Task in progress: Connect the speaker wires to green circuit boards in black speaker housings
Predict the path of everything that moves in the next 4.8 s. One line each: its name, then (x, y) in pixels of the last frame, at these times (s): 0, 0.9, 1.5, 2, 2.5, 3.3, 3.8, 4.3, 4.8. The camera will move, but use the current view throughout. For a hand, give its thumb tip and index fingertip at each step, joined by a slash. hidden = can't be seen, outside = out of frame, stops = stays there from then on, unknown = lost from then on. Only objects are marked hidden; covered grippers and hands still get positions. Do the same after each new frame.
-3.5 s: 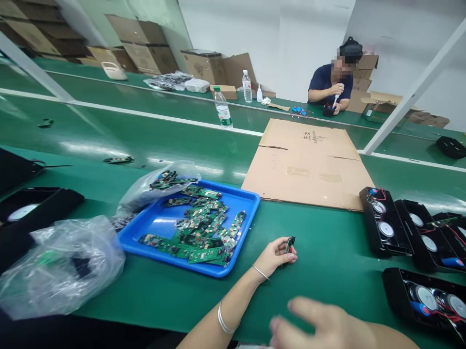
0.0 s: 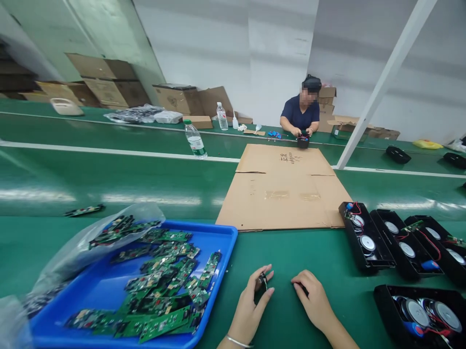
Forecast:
green circuit board: (261, 285) (269, 237) (271, 237) (271, 236) (249, 238) (229, 299) (236, 316) (222, 314) (227, 330)
black speaker housing with wires: (303, 142) (293, 158) (282, 167) (279, 178) (294, 209) (290, 298) (295, 296) stops
left hand: (271, 286)/(267, 269) (274, 233)/(273, 230) (274, 233)/(276, 230) (274, 234)/(275, 230) (252, 231)/(253, 230) (239, 284)/(240, 282) (243, 304)/(251, 292) (227, 317)/(236, 293) outside/(238, 308)
right hand: (296, 281)/(290, 287) (290, 179)/(291, 176) (275, 175)/(278, 173) (288, 178)/(289, 176) (300, 223)/(302, 225) (293, 309)/(293, 312) (269, 283)/(276, 275) (258, 295)/(254, 287) (242, 323)/(233, 327)

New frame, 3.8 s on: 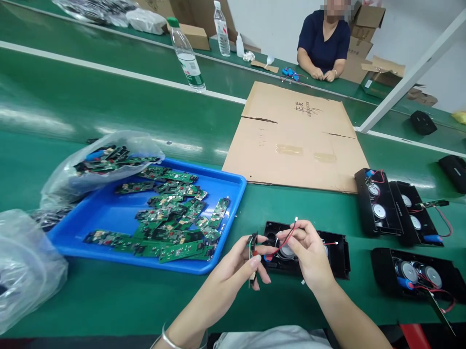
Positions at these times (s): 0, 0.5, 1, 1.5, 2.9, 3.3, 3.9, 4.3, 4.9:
green circuit board: (253, 260) (239, 256) (245, 271) (246, 272) (292, 267) (289, 265) (291, 269) (292, 271) (289, 260)
left hand: (261, 252)/(266, 240) (245, 260)/(252, 240) (258, 290)/(256, 255) (263, 293)/(269, 255) (300, 271)/(297, 258) (296, 268)/(295, 256) (295, 269)/(298, 257) (298, 270)/(302, 260) (297, 261)/(289, 253)
right hand: (287, 237)/(291, 229) (276, 246)/(272, 238) (261, 268)/(252, 270) (267, 281)/(254, 270) (310, 256)/(305, 261) (306, 259)/(300, 266) (305, 259)/(302, 269) (305, 256)/(306, 270) (335, 241)/(332, 245)

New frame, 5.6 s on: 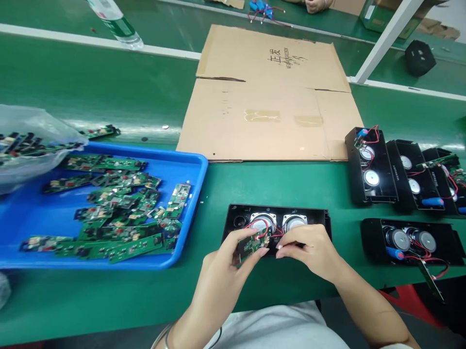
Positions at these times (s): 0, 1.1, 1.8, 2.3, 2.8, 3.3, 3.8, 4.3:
green circuit board: (253, 246) (259, 254) (277, 250) (294, 243) (293, 247) (293, 244) (290, 242) (249, 245)
left hand: (261, 246)/(255, 234) (264, 253)/(268, 241) (265, 247)/(274, 234) (283, 246)/(287, 230) (283, 244)/(291, 232) (282, 244)/(290, 235) (282, 245)/(287, 226) (253, 249)/(250, 232)
right hand: (274, 250)/(279, 256) (276, 246)/(273, 252) (293, 239)/(282, 237) (299, 244)/(296, 246) (301, 242)/(298, 251) (297, 247)/(299, 252) (308, 254)/(301, 250) (289, 264)/(286, 210)

